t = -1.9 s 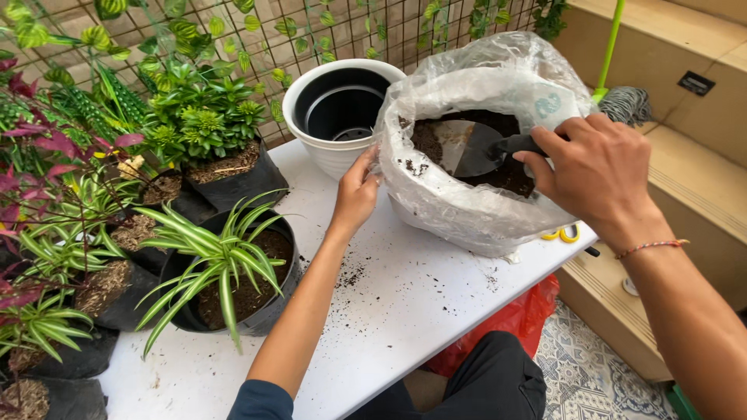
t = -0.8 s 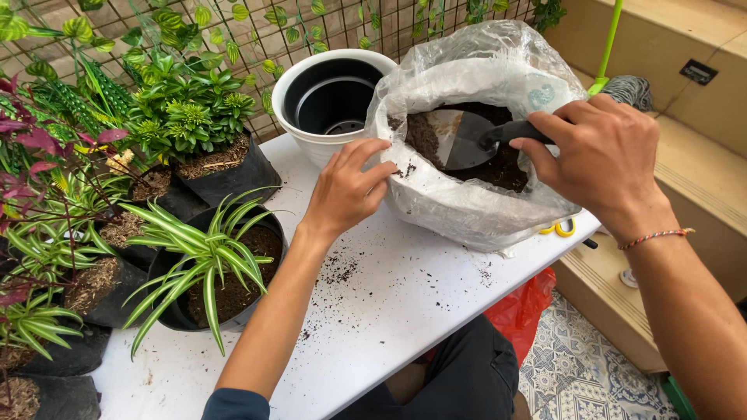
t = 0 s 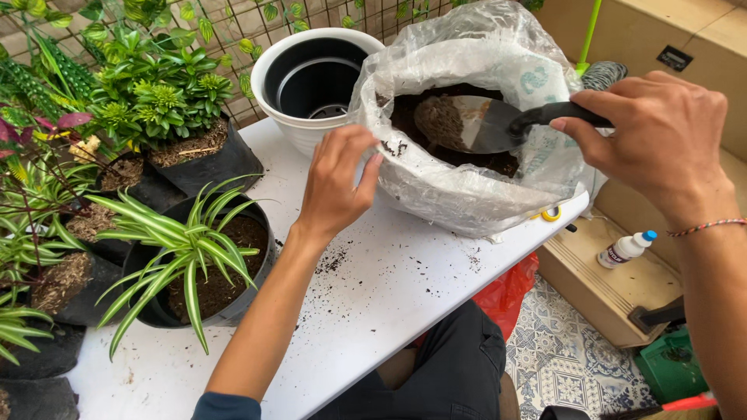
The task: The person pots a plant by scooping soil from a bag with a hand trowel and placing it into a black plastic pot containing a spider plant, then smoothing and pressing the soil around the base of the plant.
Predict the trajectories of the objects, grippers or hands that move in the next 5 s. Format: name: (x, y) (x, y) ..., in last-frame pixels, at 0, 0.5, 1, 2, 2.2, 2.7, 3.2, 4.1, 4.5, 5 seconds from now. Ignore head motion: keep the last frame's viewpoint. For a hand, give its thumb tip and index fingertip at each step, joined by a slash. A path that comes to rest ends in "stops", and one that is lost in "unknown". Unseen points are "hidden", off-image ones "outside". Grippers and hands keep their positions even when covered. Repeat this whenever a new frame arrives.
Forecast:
metal hand trowel with black handle: (521, 123) (525, 127) (506, 124) (338, 239) (340, 238) (268, 240) (259, 248) (248, 257) (249, 255) (248, 264)
left hand: (383, 158)/(376, 154) (403, 123)/(388, 129) (371, 183)/(369, 169) (223, 316)/(218, 320) (224, 338)/(201, 321) (190, 343)/(158, 317) (188, 343)/(141, 306) (201, 346)/(128, 313) (200, 344)/(114, 317) (199, 341)/(155, 311)
right hand: (557, 114)/(581, 105) (568, 122)/(589, 107) (556, 119)/(577, 98) (375, 217)/(367, 193) (372, 209)/(364, 185) (277, 219)/(288, 194) (267, 214)/(307, 214) (264, 221)/(316, 224) (259, 217)/(310, 221) (277, 245)/(288, 223)

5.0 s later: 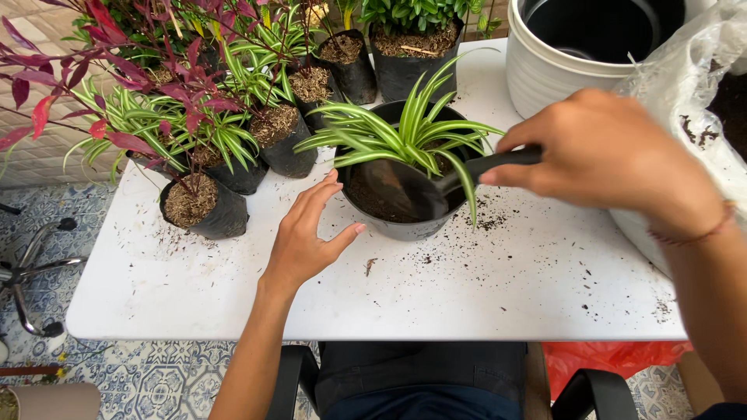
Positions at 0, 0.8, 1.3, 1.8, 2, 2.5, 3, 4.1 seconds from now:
metal hand trowel with black handle: (446, 184) (404, 174) (413, 181) (433, 180) (442, 173) (487, 155) (478, 148) (482, 119)
left hand: (362, 228)/(341, 184) (360, 228)/(339, 187) (361, 223)/(343, 181) (362, 226)/(325, 162) (362, 226)/(325, 162) (376, 223)/(365, 204) (390, 229)/(376, 212) (377, 225)/(350, 212)
right hand: (490, 179)/(504, 162) (448, 180)/(492, 184) (459, 182)/(499, 187) (483, 175)/(500, 156) (493, 166)/(503, 142) (546, 113)/(575, 76) (552, 90)/(584, 58) (507, 117)/(550, 79)

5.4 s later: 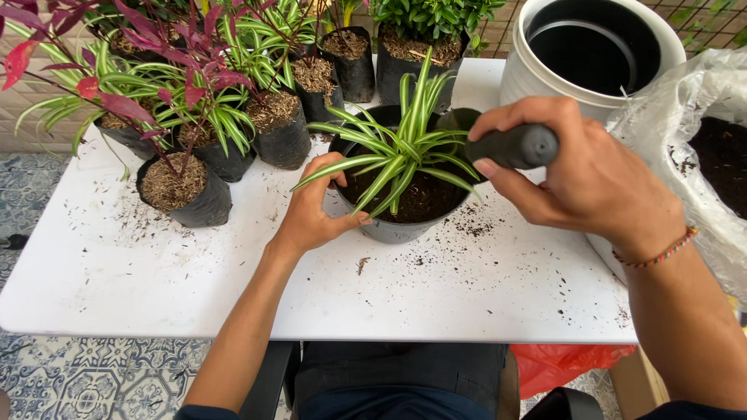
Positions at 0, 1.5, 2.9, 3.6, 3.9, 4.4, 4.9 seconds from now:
metal hand trowel with black handle: (481, 142) (458, 139) (498, 122) (515, 176) (465, 199) (448, 188) (436, 178)
right hand: (475, 171)/(490, 123) (472, 170)/(468, 127) (546, 138)/(533, 125) (589, 238)/(588, 186) (529, 216)/(517, 214) (500, 206)/(496, 213) (500, 205)/(493, 224)

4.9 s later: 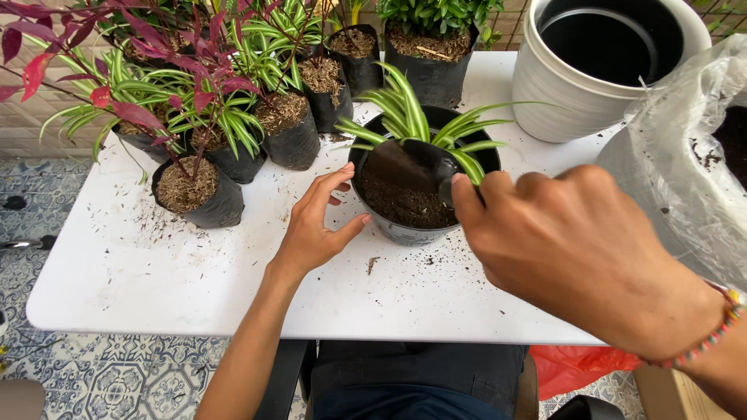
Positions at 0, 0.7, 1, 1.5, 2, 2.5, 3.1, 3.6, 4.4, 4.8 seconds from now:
metal hand trowel with black handle: (444, 173) (459, 173) (469, 207) (507, 192) (512, 196) (509, 170) (516, 197) (520, 190) (512, 191) (515, 183)
left hand: (367, 217)/(355, 174) (364, 210)/(360, 186) (384, 221)/(373, 207) (385, 224)/(372, 195) (392, 229)/(373, 194) (412, 233)/(402, 182) (414, 232)/(406, 175) (413, 229)/(403, 173) (413, 231)/(400, 172) (404, 233)/(393, 171)
right hand: (511, 200)/(503, 219) (524, 193)/(518, 214) (584, 233)/(540, 239) (562, 231)/(545, 202) (568, 221)/(554, 206) (568, 205)/(552, 184) (582, 227)/(553, 198) (583, 221)/(552, 197) (607, 208)/(587, 207) (576, 219)/(555, 195)

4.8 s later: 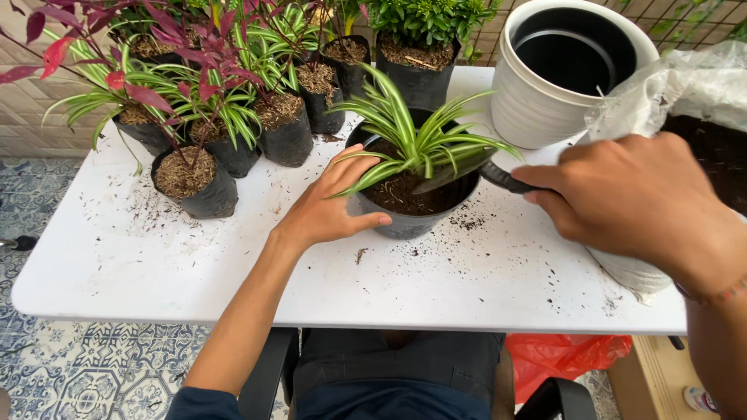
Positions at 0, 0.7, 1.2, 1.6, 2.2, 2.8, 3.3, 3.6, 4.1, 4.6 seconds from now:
metal hand trowel with black handle: (484, 168) (458, 163) (410, 139) (405, 146) (402, 155) (447, 174) (481, 170) (489, 171) (471, 189) (479, 201)
left hand: (388, 217)/(378, 162) (374, 217)/(354, 144) (373, 210)/(351, 143) (373, 208)/(353, 146) (373, 209)/(354, 149) (371, 207)/(356, 153) (380, 212)/(359, 162) (379, 211)/(361, 163) (376, 215)/(361, 166) (399, 214)/(385, 168)
right hand: (535, 196)/(519, 179) (504, 204)/(488, 176) (454, 146)/(454, 151) (452, 156)/(457, 161) (468, 165)/(457, 168) (526, 157)/(493, 171) (552, 167)/(522, 167) (548, 193)/(528, 165) (511, 217)/(509, 190) (499, 212)/(499, 175)

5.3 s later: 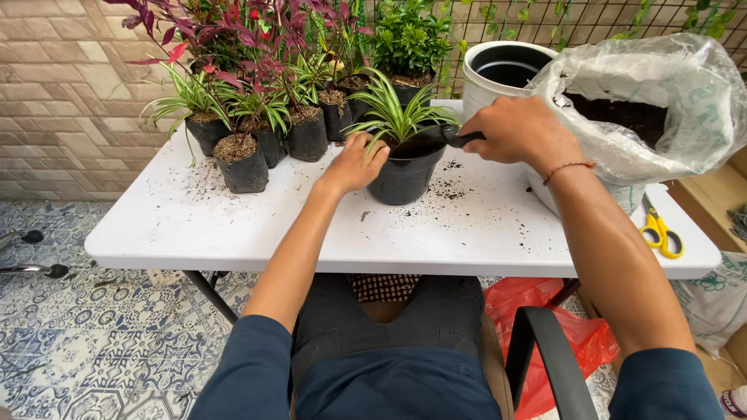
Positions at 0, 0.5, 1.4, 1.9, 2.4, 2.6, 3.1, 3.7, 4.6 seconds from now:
metal hand trowel with black handle: (448, 134) (446, 139) (589, 99) (658, 119) (623, 113) (605, 124) (612, 118) (617, 121) (632, 130)
left hand: (390, 152)/(384, 148) (390, 155)/(381, 145) (453, 137)/(443, 143) (547, 151)/(555, 134) (540, 163)/(552, 144) (541, 160)/(547, 151) (536, 151)/(540, 137) (542, 156)/(556, 132) (526, 175)/(545, 142)
right hand: (470, 147)/(464, 138) (469, 148)/(466, 141) (613, 140)/(614, 114) (664, 136)/(685, 150) (651, 145)/(642, 160) (629, 145)/(629, 157) (621, 144)/(635, 157) (626, 147)/(636, 152) (659, 131)/(680, 142)

